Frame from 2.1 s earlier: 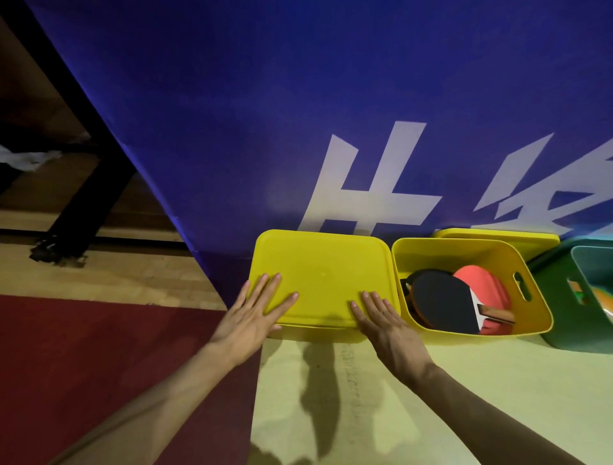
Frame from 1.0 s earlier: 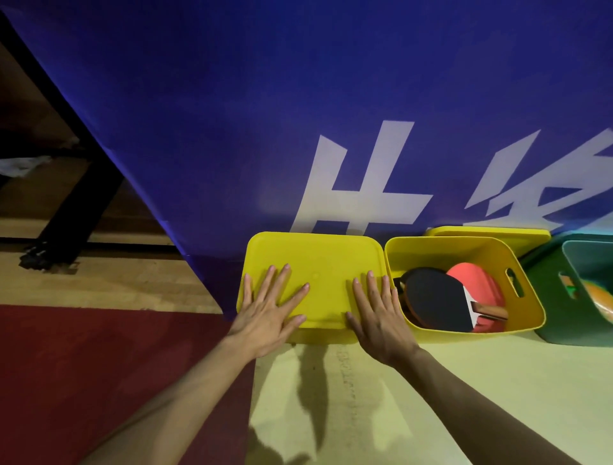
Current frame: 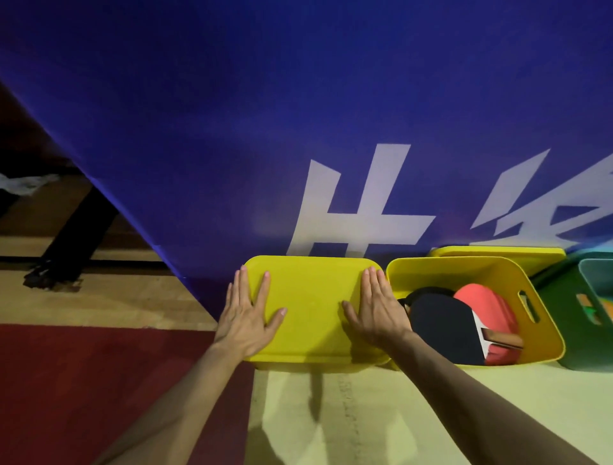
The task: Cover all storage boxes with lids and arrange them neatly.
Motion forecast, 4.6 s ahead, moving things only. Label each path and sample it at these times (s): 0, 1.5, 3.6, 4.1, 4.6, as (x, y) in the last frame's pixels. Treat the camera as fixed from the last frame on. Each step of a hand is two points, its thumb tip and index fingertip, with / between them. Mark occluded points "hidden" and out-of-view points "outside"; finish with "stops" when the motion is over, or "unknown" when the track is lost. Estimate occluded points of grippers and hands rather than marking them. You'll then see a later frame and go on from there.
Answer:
yellow plastic lid: (501, 254) (504, 254) (471, 315) (484, 313) (502, 308)
yellow storage box with paddles: (474, 313) (474, 313) (474, 313) (478, 317) (504, 319)
left hand: (282, 307)/(261, 271) (400, 263)/(374, 251) (407, 293)/(388, 293) (418, 299)/(405, 306) (438, 298)/(426, 308)
right hand: (345, 299)/(367, 270) (519, 257)/(507, 246) (529, 334)/(537, 325) (539, 305)/(552, 300) (581, 292)/(573, 293)

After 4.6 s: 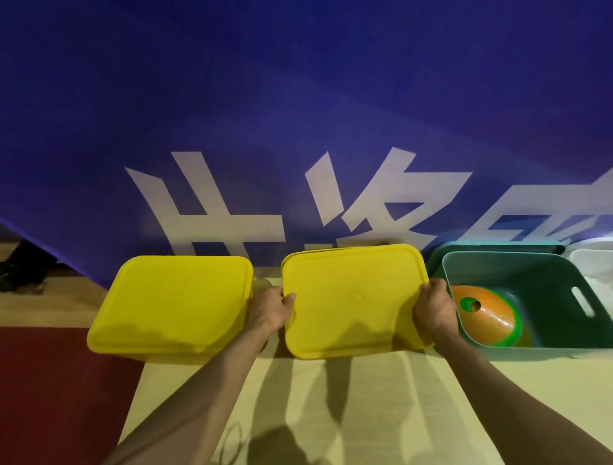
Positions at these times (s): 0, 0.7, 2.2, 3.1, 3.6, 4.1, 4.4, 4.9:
left hand: (294, 292)/(287, 301) (288, 280)/(281, 288) (285, 279)/(277, 277) (307, 281)/(284, 281) (301, 356)/(278, 325) (310, 363)/(282, 322) (306, 349)/(281, 318) (297, 347)/(303, 263)
right hand: (426, 283)/(428, 284) (418, 275)/(420, 279) (416, 277)/(417, 281) (401, 259)/(411, 246) (400, 246)/(400, 247) (411, 254)/(409, 256) (406, 247)/(403, 249) (402, 249)/(400, 251)

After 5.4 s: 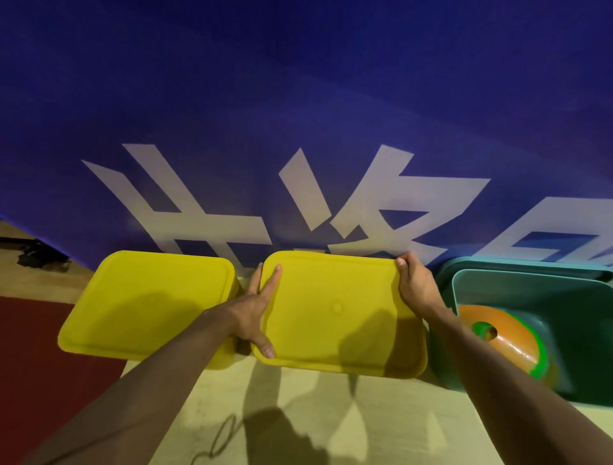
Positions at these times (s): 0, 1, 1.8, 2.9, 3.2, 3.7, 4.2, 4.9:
yellow storage box with paddles: (338, 319) (337, 318) (333, 325) (332, 332) (332, 333) (332, 325) (332, 320) (332, 319)
left hand: (275, 356)/(280, 266) (281, 253)/(279, 256) (271, 257)/(276, 254) (264, 328)/(254, 323) (264, 328)/(261, 324) (265, 320)/(267, 317) (270, 314)/(277, 332) (276, 318)/(279, 339)
right hand: (400, 259)/(395, 263) (399, 256)/(393, 260) (390, 265)/(387, 258) (406, 328)/(418, 364) (407, 329)/(404, 372) (406, 328)/(415, 346) (406, 327)/(414, 344) (407, 333)/(407, 346)

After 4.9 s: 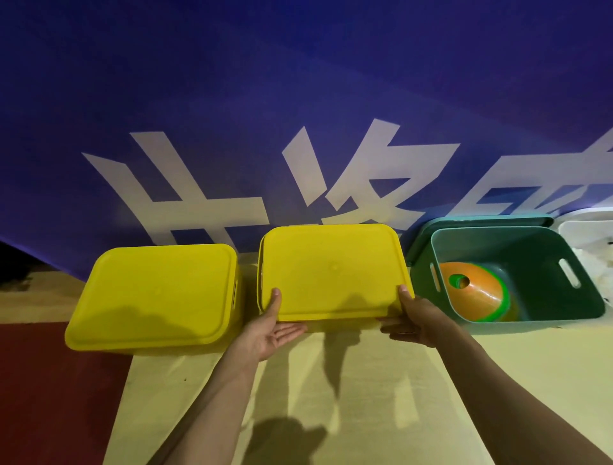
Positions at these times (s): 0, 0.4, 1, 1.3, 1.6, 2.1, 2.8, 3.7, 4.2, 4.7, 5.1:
left hand: (284, 290)/(286, 311) (270, 285)/(269, 301) (271, 292)/(273, 297) (270, 296)/(273, 296) (272, 293)/(270, 292) (270, 292)/(275, 298) (268, 269)/(266, 272) (264, 249)/(260, 245) (263, 245)/(256, 241) (266, 231)/(264, 234) (265, 233)/(265, 232)
right hand: (400, 287)/(399, 300) (400, 284)/(393, 313) (397, 287)/(397, 303) (396, 287)/(398, 294) (396, 289)/(399, 294) (393, 290)/(388, 304) (381, 264)/(402, 269) (377, 245)/(390, 250) (378, 245)/(390, 248) stops

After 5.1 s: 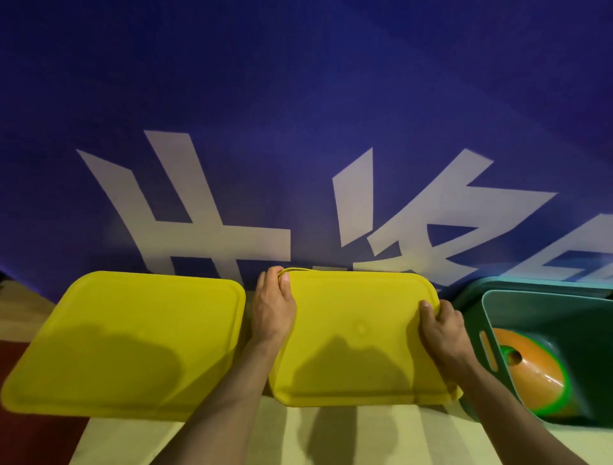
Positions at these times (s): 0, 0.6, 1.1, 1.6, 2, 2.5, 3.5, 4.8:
left hand: (285, 272)/(282, 270) (286, 272)/(287, 271) (284, 272)/(286, 271) (285, 271)/(288, 269) (286, 270)/(289, 266) (287, 269)/(290, 267) (290, 267)/(290, 266) (283, 270)/(288, 282)
right hand: (424, 298)/(431, 301) (426, 306)/(431, 296) (425, 302)/(424, 297) (425, 282)/(416, 283) (423, 279)/(413, 280) (427, 281)/(413, 282) (426, 286)/(419, 285) (437, 303)/(434, 296)

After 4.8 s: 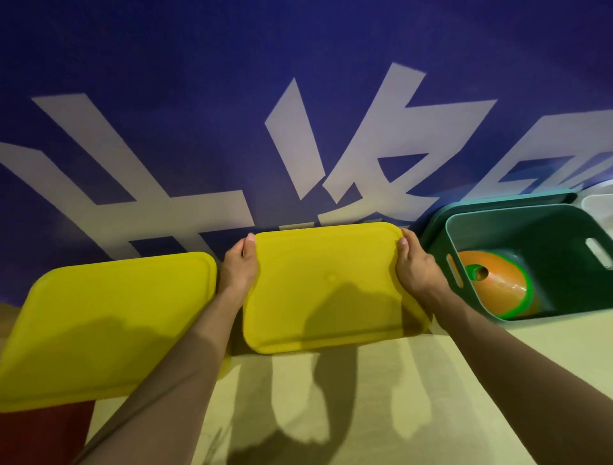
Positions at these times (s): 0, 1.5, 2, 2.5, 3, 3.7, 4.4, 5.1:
yellow plastic lid: (331, 284) (316, 286) stops
yellow storage box with paddles: (331, 293) (320, 302) stops
teal plastic lid: (498, 202) (501, 202) (486, 211) (516, 208) (513, 250) (510, 263) (481, 270) (484, 269)
teal storage box with cones: (525, 266) (525, 266) (525, 266) (525, 266) (525, 266) (525, 266) (508, 283) (513, 277)
left hand: (249, 234)/(258, 245) (455, 240)/(444, 221) (443, 251)/(438, 234) (445, 200)/(460, 205) (442, 218)/(418, 220) (449, 249)/(438, 254) (437, 250)/(421, 254) (470, 262)/(437, 237)
right hand: (402, 237)/(401, 231) (588, 208)/(571, 189) (541, 202)/(526, 198) outside/(604, 193) outside/(592, 277) outside/(606, 213) (564, 246)/(560, 234) (549, 245)/(554, 218)

